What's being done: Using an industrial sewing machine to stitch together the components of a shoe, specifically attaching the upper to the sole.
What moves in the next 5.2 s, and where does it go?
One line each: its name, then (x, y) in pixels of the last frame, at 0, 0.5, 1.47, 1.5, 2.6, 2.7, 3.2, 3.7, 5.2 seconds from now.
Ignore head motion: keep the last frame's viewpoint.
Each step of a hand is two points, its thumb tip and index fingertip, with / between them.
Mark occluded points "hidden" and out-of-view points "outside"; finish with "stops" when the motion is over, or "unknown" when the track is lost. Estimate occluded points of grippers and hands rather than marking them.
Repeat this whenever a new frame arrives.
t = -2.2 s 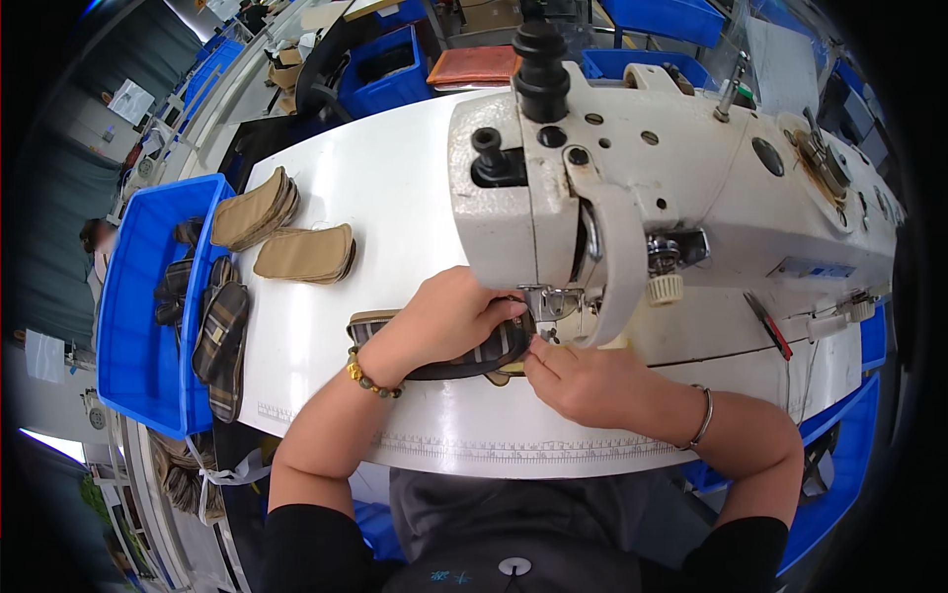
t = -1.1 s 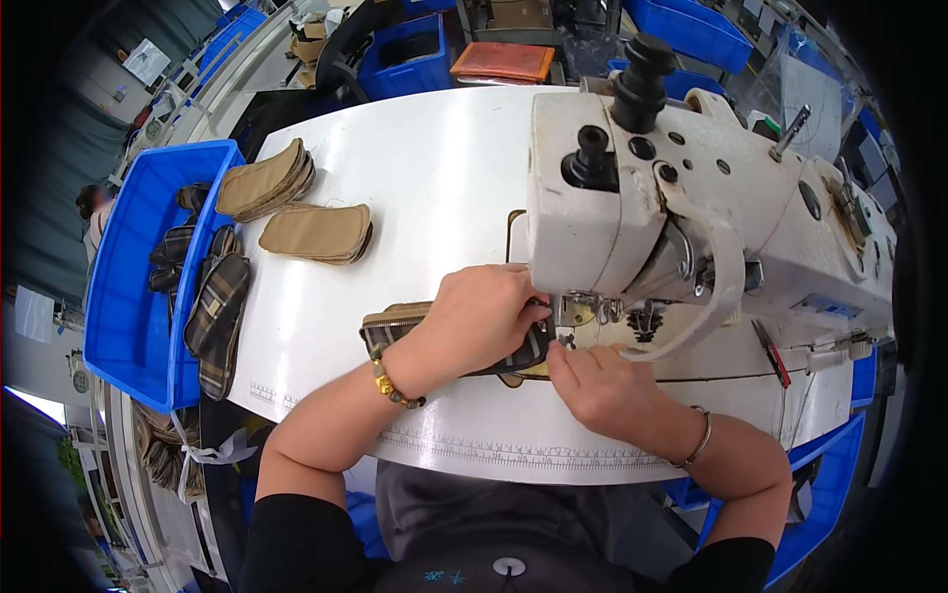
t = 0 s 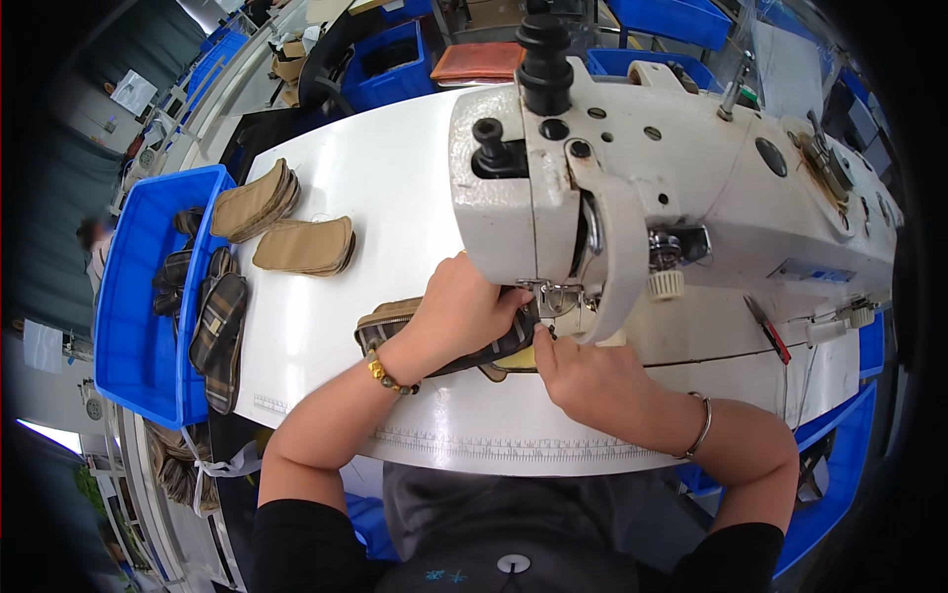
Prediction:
dark plaid shoe upper with tan backing: (444, 334) (453, 308) (454, 303) (455, 304) (455, 294) (455, 297) (458, 296) (452, 299) (452, 341)
left hand: (517, 299)/(523, 284) (530, 258)/(545, 235) (526, 263)/(537, 242) (523, 262)/(534, 241) (529, 288)/(517, 287) (529, 287)/(516, 285) (528, 300)/(530, 288) (520, 307)/(528, 284) (507, 294)/(514, 266)
right hand: (560, 362)/(543, 328) (572, 345)/(555, 310) (576, 337)/(554, 306) (572, 337)/(552, 306) (566, 315)/(558, 303) (566, 316)/(555, 304) (574, 314)/(560, 301) (584, 348)/(555, 315) (560, 360)/(566, 353)

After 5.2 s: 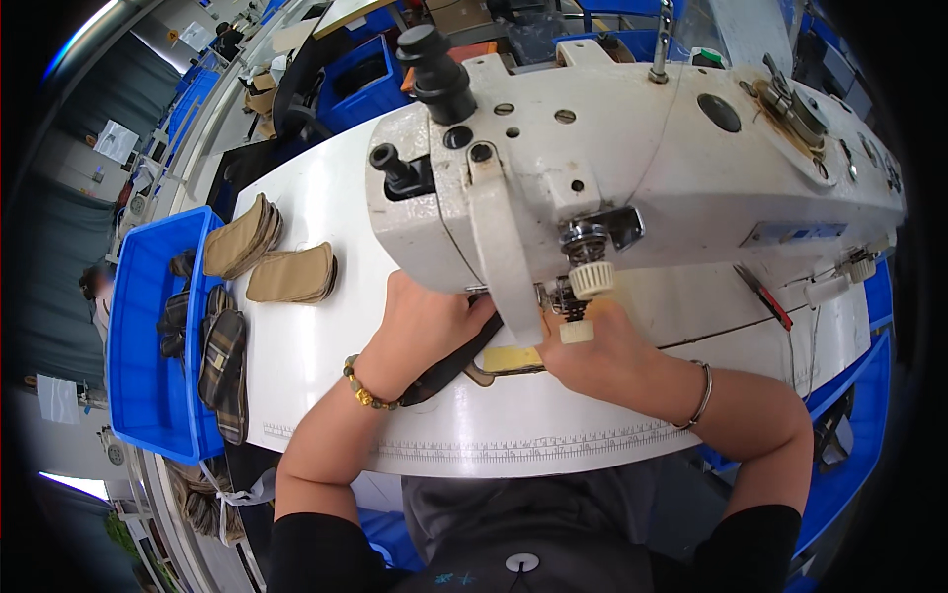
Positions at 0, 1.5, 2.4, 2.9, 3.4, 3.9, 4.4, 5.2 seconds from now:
dark plaid shoe upper with tan backing: (441, 350) (474, 384) (488, 382) (497, 379) (494, 369) (493, 356) stops
left hand: (489, 297)/(492, 269) (504, 323)/(507, 312) (499, 336)/(505, 314) (482, 361)/(517, 331) (484, 361)/(515, 321) (483, 427)/(510, 356) (503, 397)/(527, 355) (515, 393)/(525, 357)
right hand: (553, 356)/(558, 348) (518, 443)/(528, 389) (523, 428)/(544, 385) (545, 405)/(552, 385) (546, 398)/(555, 384) (539, 393)/(547, 377) (540, 429)/(534, 399) (535, 439)/(535, 417)

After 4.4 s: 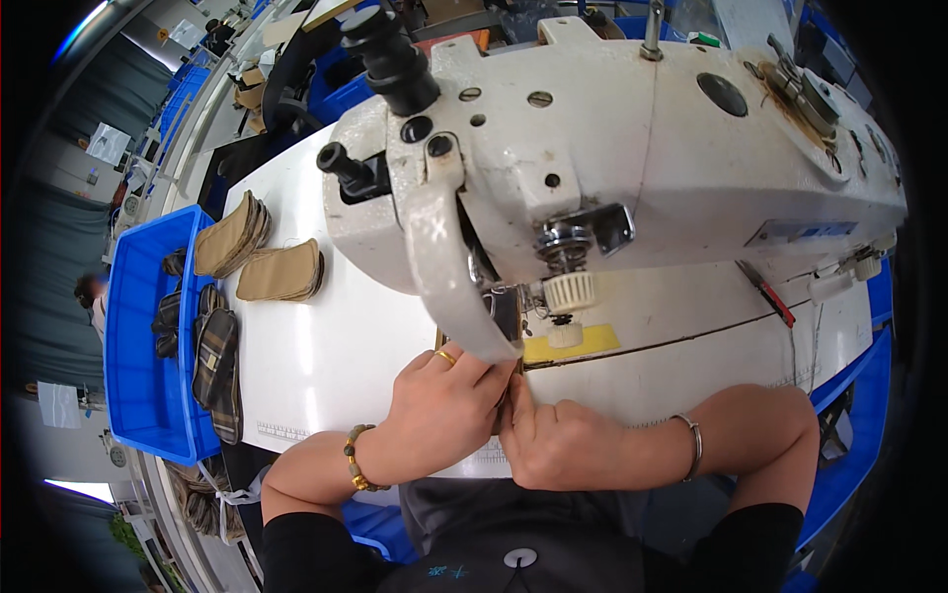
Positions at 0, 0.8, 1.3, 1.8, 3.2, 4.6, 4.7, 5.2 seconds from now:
dark plaid shoe upper with tan backing: (481, 356) (483, 357) (481, 341) (477, 316) (489, 312) (489, 299) stops
left hand: (494, 395)/(518, 353) (506, 392)/(516, 355) (504, 377)/(512, 350) (501, 347)/(508, 317) (467, 330)/(491, 314) (452, 330)/(460, 319) (455, 333)/(462, 327) (483, 342)/(504, 330)
right hand: (533, 428)/(526, 398) (528, 438)/(527, 416) (525, 420)/(526, 401) (519, 385)/(524, 361) (522, 343)/(529, 340) (532, 334)/(542, 328) (530, 334)/(539, 325) (529, 353)/(545, 351)

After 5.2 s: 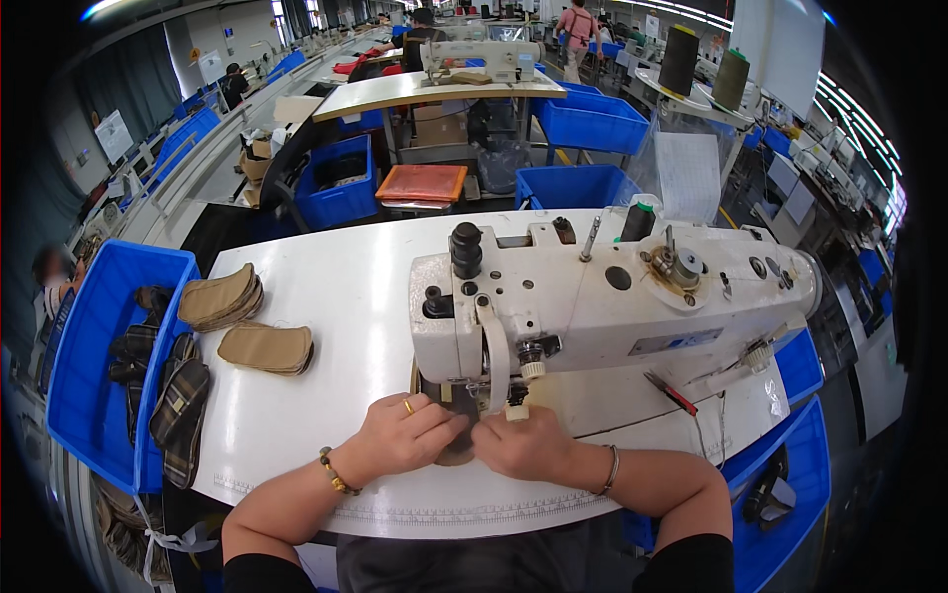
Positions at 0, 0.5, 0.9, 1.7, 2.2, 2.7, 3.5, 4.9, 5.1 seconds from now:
left hand: (443, 431)/(463, 421) (434, 424)/(458, 413) (444, 430)/(460, 422) (470, 449)/(471, 419) (466, 442)/(469, 422) (461, 443)/(465, 430) (454, 454)/(463, 436) (445, 430)/(461, 416) (447, 430)/(460, 418)
right hand: (478, 443)/(492, 440) (488, 435)/(490, 430) (489, 424)/(491, 419) (484, 440)/(499, 439) (484, 440)/(494, 441) (478, 451)/(496, 451) (486, 477)/(492, 473) (484, 458)/(480, 442) (484, 458)/(478, 441)

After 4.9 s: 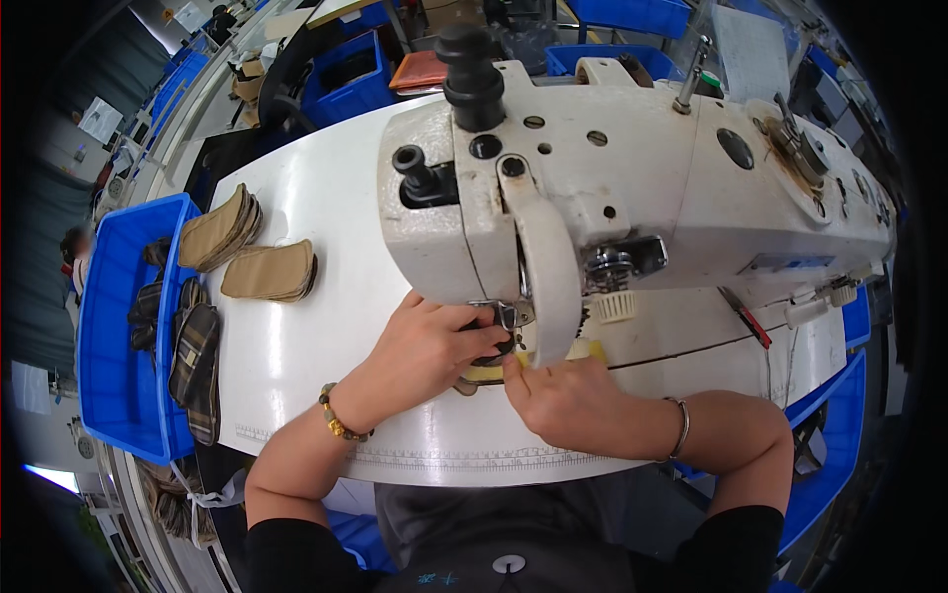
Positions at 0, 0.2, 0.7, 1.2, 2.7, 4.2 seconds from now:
dark plaid shoe upper with tan backing: (477, 296) (477, 295) (480, 272) (473, 253) (458, 256) (466, 275)
left hand: (478, 349)/(497, 331) (481, 349)/(497, 333) (495, 319)/(499, 309) (481, 292)/(456, 282) (487, 344)/(488, 331) (486, 336)/(498, 314)
right hand: (526, 384)/(521, 365) (525, 384)/(518, 363) (534, 354)/(517, 329) (533, 317)/(526, 302) (533, 317)/(529, 308) (537, 359)/(527, 341)

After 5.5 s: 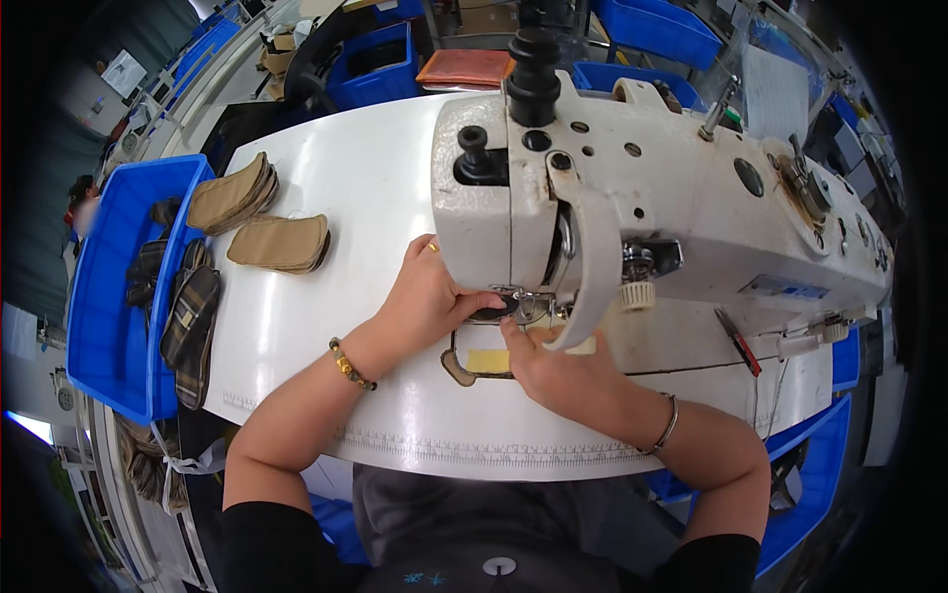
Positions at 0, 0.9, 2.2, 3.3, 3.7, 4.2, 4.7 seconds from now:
dark plaid shoe upper with tan backing: (477, 255) (481, 251) (480, 244) (462, 250) (452, 256) (437, 272) (437, 278)
left hand: (501, 310)/(501, 296) (504, 313)/(502, 271) (510, 302)/(507, 290) (496, 308)/(497, 281) (497, 304)/(505, 274) (501, 299)/(510, 263) (499, 302)/(508, 267)
right hand: (529, 358)/(510, 321) (532, 333)/(530, 317) (554, 309)/(545, 299) (541, 342)/(528, 324) (529, 336)/(525, 333) (527, 368)/(501, 333) (528, 371)/(510, 337)

